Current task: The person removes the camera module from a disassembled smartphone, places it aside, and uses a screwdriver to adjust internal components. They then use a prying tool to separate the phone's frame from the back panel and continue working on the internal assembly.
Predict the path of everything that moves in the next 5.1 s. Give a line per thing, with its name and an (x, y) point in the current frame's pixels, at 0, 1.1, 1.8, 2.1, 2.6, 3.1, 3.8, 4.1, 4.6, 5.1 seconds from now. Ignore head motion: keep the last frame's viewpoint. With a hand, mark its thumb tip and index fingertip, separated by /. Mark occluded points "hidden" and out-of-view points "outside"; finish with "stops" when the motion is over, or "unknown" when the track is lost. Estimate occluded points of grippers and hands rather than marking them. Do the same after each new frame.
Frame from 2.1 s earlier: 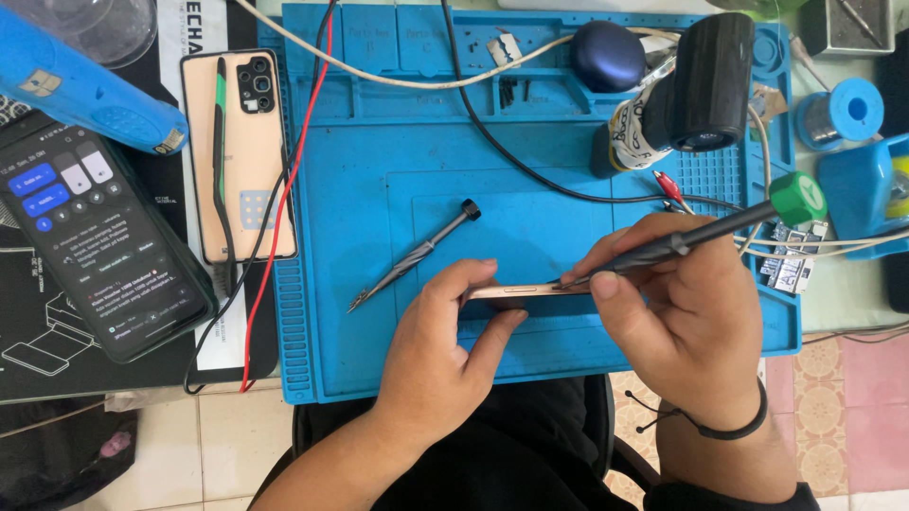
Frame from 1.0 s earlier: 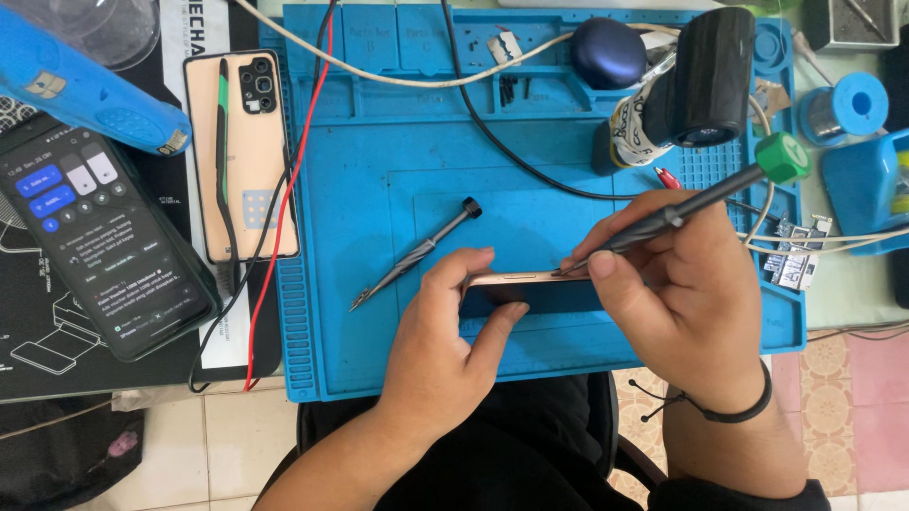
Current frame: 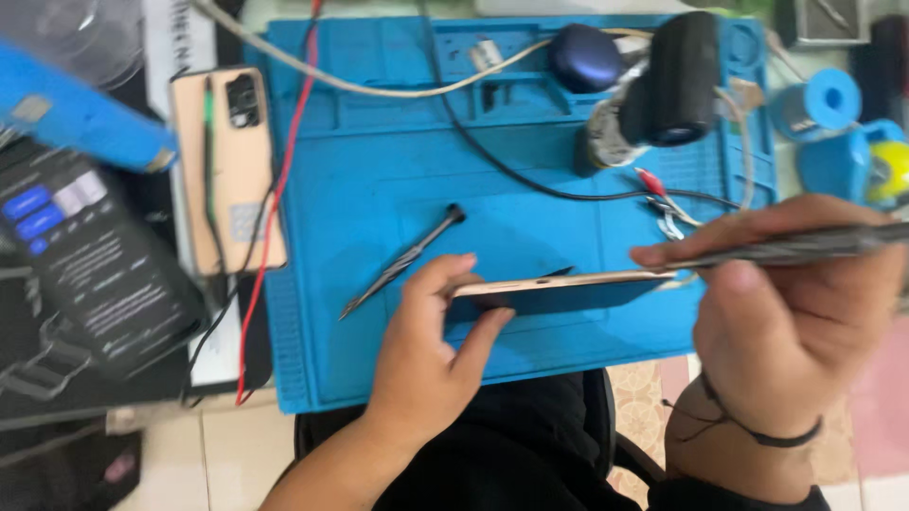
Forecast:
opened smartphone with rose-gold frame: (560, 291) (542, 301) (544, 303) (545, 304) (550, 303) (543, 314) (512, 295) stops
screwdriver with green cap: (802, 247) (748, 87) (745, 69) (742, 68) (747, 85) stops
gray screwdriver with black cap: (403, 261) (403, 261) (403, 261) (403, 261) (403, 261) (403, 261) (403, 261) (403, 261) (387, 272) (420, 294)
left hand: (506, 317)/(465, 260) (496, 326)/(453, 268) (498, 327)/(455, 269) (499, 327)/(455, 270) (501, 324)/(459, 268) (489, 374)/(423, 302) (353, 315)/(323, 287) (349, 303)/(334, 287) (317, 329)/(279, 303) (357, 348)/(291, 304)
right hand: (738, 261)/(774, 215) (743, 126)/(767, 124) (746, 108)/(763, 107) (744, 110)/(758, 111) (760, 180)/(789, 159) (592, 322)/(587, 298) (560, 330)/(543, 301) (555, 330)/(533, 303) (407, 279)/(387, 264) (461, 301)/(420, 283)

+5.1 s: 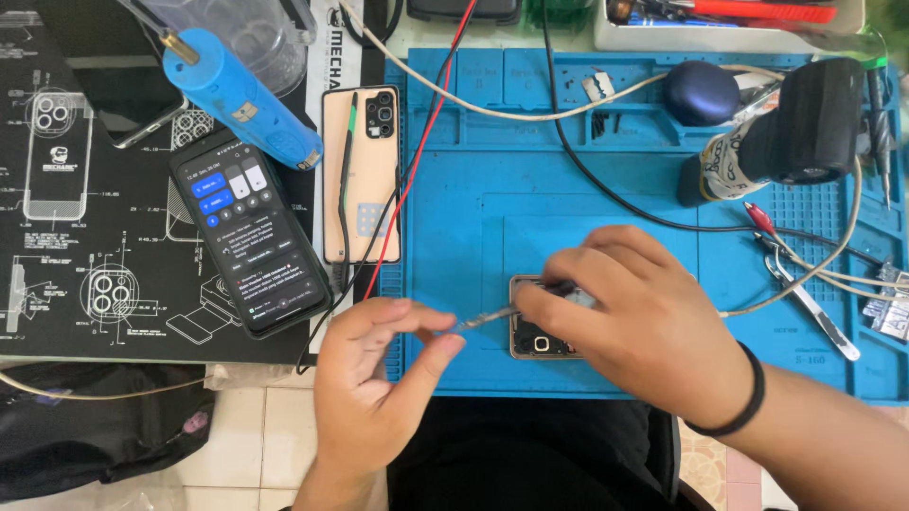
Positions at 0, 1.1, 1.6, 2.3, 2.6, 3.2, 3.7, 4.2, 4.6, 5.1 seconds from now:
gray screwdriver with black cap: (523, 304) (573, 360) (579, 344) (685, 455) (609, 441) (599, 427) (590, 416) (584, 477) outside outside
left hand: (454, 347)/(406, 298) (490, 373)/(432, 302) (479, 313)/(450, 280) (484, 309)/(454, 282) (467, 442)/(441, 405) (562, 333)/(557, 311) (518, 350)/(516, 335) (497, 449)/(505, 444) outside (544, 470)/(531, 453)
right hand: (559, 315)/(527, 294) (581, 380)/(581, 348) (589, 362)/(590, 334) (687, 482)/(664, 440) (616, 453)/(601, 430) (599, 406)/(597, 368) (589, 428)/(576, 406) (585, 487)/(575, 467) outside outside

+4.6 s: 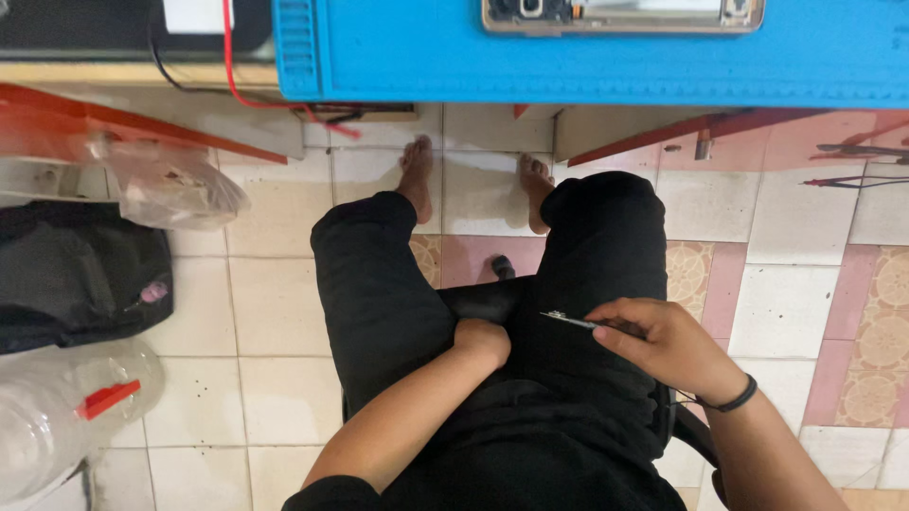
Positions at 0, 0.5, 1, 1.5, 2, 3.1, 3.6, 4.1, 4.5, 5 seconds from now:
gray screwdriver with black cap: (596, 325) (678, 350) (775, 345) (816, 224) outside outside outside outside (682, 18) outside
left hand: (502, 341)/(500, 345) (522, 277)/(509, 266) (292, 46)/(339, 20) (298, 25)/outside (331, 107)/(377, 91) outside outside outside outside outside
right hand: (599, 336)/(592, 323) (681, 365)/(669, 345) (776, 362)/(761, 335) (784, 262)/(797, 221) (775, 12)/outside outside (699, 19)/outside (703, 25)/outside (710, 32)/(693, 1) outside

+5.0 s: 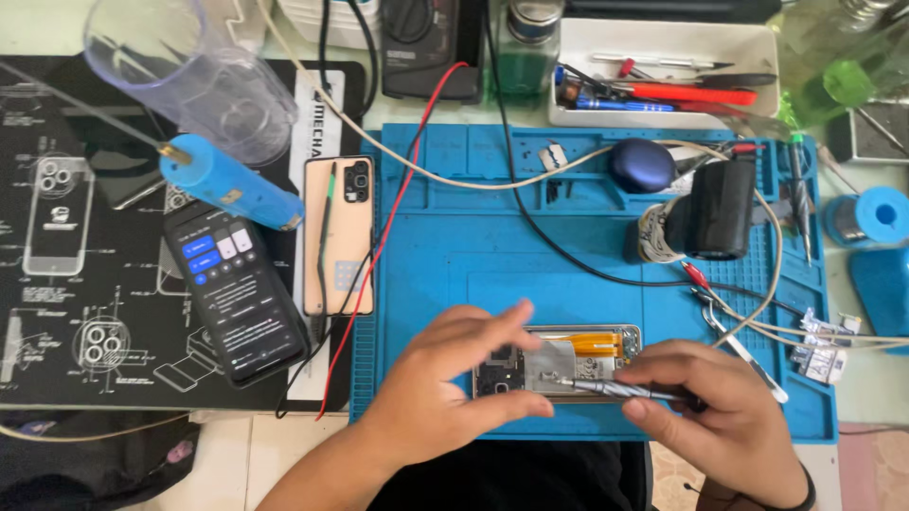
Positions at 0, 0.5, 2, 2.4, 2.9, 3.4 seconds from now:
gray screwdriver with black cap: (625, 390) (596, 354) hidden hidden hidden hidden
left hand: (534, 410)/(528, 318) (487, 347)/(463, 275) (484, 353)/(453, 275) stops
right hand: (634, 412)/(631, 377) (638, 380)/(624, 357) (531, 344)/(525, 332) (525, 349)/(523, 339) stops

